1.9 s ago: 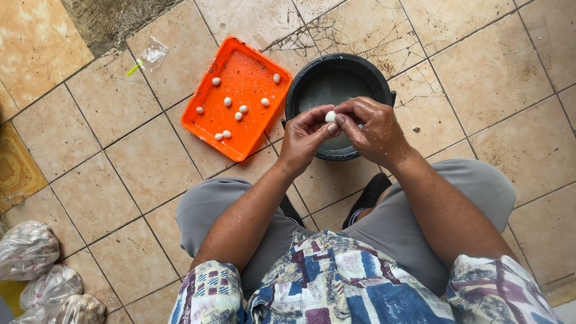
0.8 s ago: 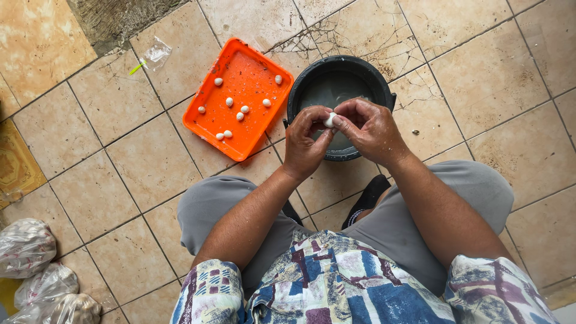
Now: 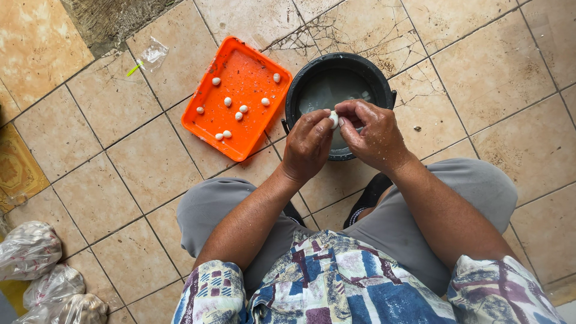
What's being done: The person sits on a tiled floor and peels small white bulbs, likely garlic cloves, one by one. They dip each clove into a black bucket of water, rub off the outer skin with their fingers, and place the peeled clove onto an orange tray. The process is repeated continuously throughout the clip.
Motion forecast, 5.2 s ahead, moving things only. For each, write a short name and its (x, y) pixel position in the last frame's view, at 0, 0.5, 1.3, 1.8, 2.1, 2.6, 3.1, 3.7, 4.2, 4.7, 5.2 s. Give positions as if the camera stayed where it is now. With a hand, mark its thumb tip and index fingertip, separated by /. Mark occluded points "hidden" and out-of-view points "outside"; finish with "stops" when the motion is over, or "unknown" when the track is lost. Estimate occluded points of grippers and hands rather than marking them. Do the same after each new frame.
small white quail egg: (333, 119) (332, 121) (327, 116) (331, 118) (332, 119) (329, 111) (328, 117) (334, 121) (329, 123) (302, 109) (236, 108)
left hand: (331, 127)/(331, 119) (335, 130)/(330, 118) (326, 122)/(327, 109) (335, 127)/(333, 116) (336, 129)/(334, 116) (321, 116)/(326, 101) (330, 126)/(330, 108) (335, 130)/(335, 111) (338, 130)/(334, 110) (301, 109)/(304, 89) (214, 88)/(227, 89)
right hand: (341, 120)/(339, 108) (344, 119)/(341, 113) (335, 118)/(329, 112) (341, 119)/(338, 108) (342, 119)/(339, 111) (345, 116)/(344, 111) (343, 116)/(334, 108) (341, 113)/(339, 104) (339, 115)/(342, 107) (372, 96)/(361, 94) (350, 124)/(346, 123)

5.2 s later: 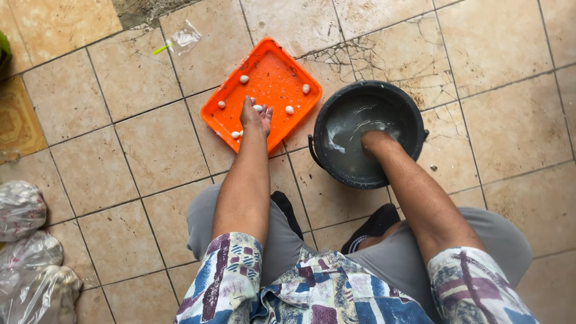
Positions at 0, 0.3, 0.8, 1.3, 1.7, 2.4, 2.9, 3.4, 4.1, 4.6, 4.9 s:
small white quail egg: (257, 109) (267, 96) (306, 101) stops
small quail egg: hidden hidden hidden hidden hidden hidden hidden (371, 129) (366, 147) stops
left hand: (242, 86)/(254, 89) (245, 73)/(251, 79) (339, 129)/(343, 125) (352, 139)/(353, 133) (344, 134)/(346, 129) (345, 133)/(346, 130) (343, 131)/(346, 127) (361, 127)/(363, 115) (365, 159)/(367, 142) (351, 148)/(362, 131) (358, 151)/(363, 135)
right hand: (369, 149)/(364, 147) (364, 133)/(363, 131) (358, 137)/(359, 136) (360, 146)/(362, 132) (341, 158)/(338, 150) (338, 161)/(338, 155) (336, 159)/(335, 151) (377, 129)/(368, 124) (375, 149)/(375, 140) (394, 134)/(391, 129) (376, 151)/(377, 144)

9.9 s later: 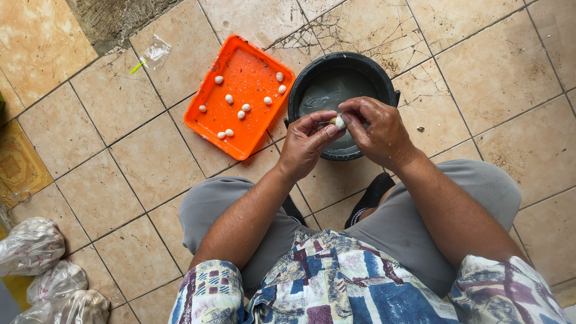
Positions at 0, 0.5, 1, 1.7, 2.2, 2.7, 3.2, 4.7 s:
right hand: (347, 114)/(345, 109) (358, 110)/(351, 108) (348, 117)/(346, 115) (342, 121)/(344, 113) (345, 117)/(343, 114) (351, 118)/(344, 117) (343, 119)/(343, 115) (356, 111)/(348, 110)

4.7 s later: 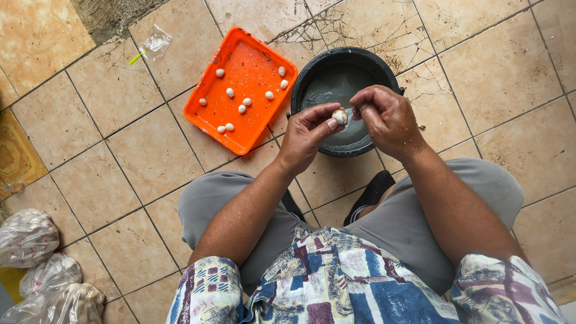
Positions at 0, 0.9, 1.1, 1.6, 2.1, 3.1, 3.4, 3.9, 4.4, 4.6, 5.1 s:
small quail egg: (339, 116) (342, 118) (339, 116) (333, 115) (336, 117) (335, 120) (333, 121) (250, 96) (245, 109) (243, 114) (240, 125)
left hand: (334, 121)/(339, 107) (335, 125)/(337, 108) (332, 120)/(339, 105) (325, 113)/(335, 103) (328, 115)/(336, 106) (337, 125)/(339, 102) (336, 122)/(338, 98) (236, 69)/(249, 74) (227, 101)/(233, 108) (231, 98)/(222, 108) (350, 98)/(354, 89)
right hand: (360, 107)/(353, 105) (350, 110)/(348, 106) (350, 112)/(345, 108) (367, 92)/(359, 89) (335, 122)/(337, 112) (358, 103)/(354, 103) (374, 87)/(369, 84) (355, 82)/(348, 75) (341, 126)/(339, 121) (337, 121)/(337, 115) (340, 105)/(339, 103)

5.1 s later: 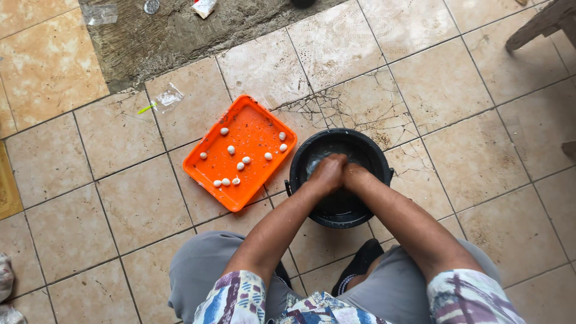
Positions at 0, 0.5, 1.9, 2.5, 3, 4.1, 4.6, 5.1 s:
left hand: (345, 168)/(348, 160) (325, 172)/(331, 164) (343, 174)/(344, 163) (332, 202)/(330, 193) (336, 194)/(338, 184) (319, 171)/(323, 166) (339, 187)/(340, 174) (336, 189)/(340, 177)
right hand: (334, 170)/(332, 168) (351, 175)/(344, 162) (357, 184)/(344, 177) (330, 182)/(327, 174) (324, 203)/(320, 195) (315, 196)/(313, 193) (347, 178)/(343, 175) (343, 183)/(343, 180)

